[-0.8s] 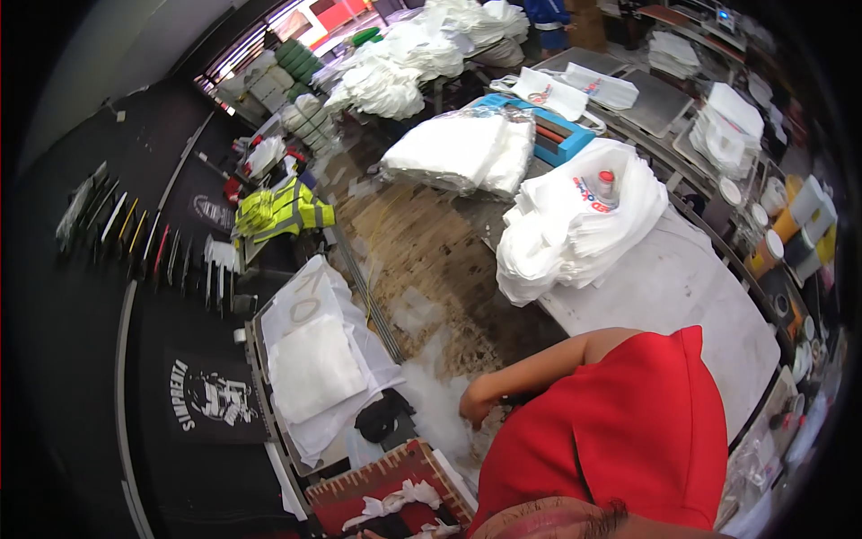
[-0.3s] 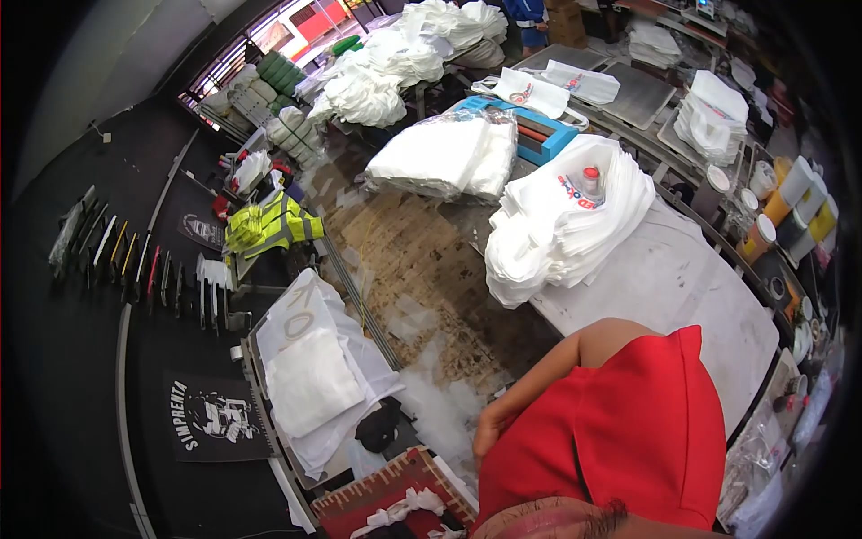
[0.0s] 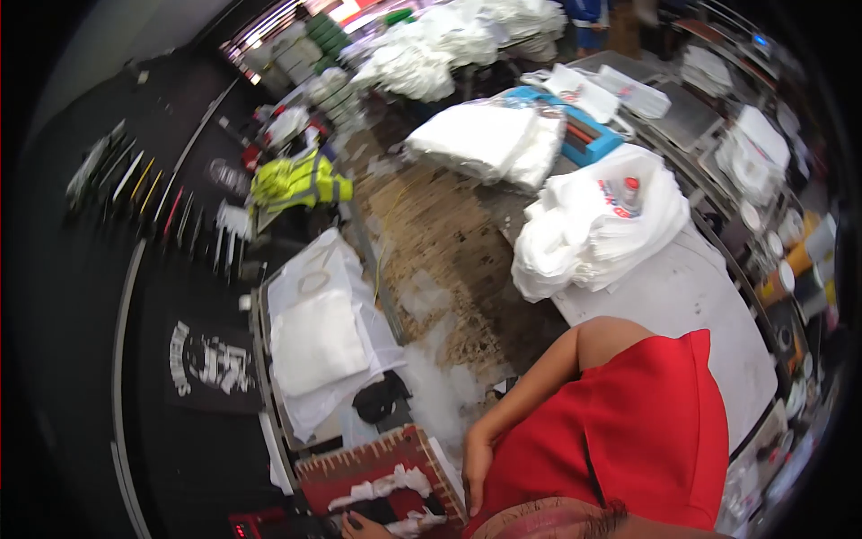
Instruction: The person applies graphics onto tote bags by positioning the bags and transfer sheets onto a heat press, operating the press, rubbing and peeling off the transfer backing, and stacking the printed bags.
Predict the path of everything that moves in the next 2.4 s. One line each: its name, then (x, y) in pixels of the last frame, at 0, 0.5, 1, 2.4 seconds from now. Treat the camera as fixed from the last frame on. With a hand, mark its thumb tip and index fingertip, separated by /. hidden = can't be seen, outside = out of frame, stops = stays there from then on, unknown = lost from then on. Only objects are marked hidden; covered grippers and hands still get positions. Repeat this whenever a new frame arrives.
right hand: (467, 506)/(479, 517) (508, 510)/(518, 514) (504, 526)/(516, 525) (443, 520)/(426, 508)

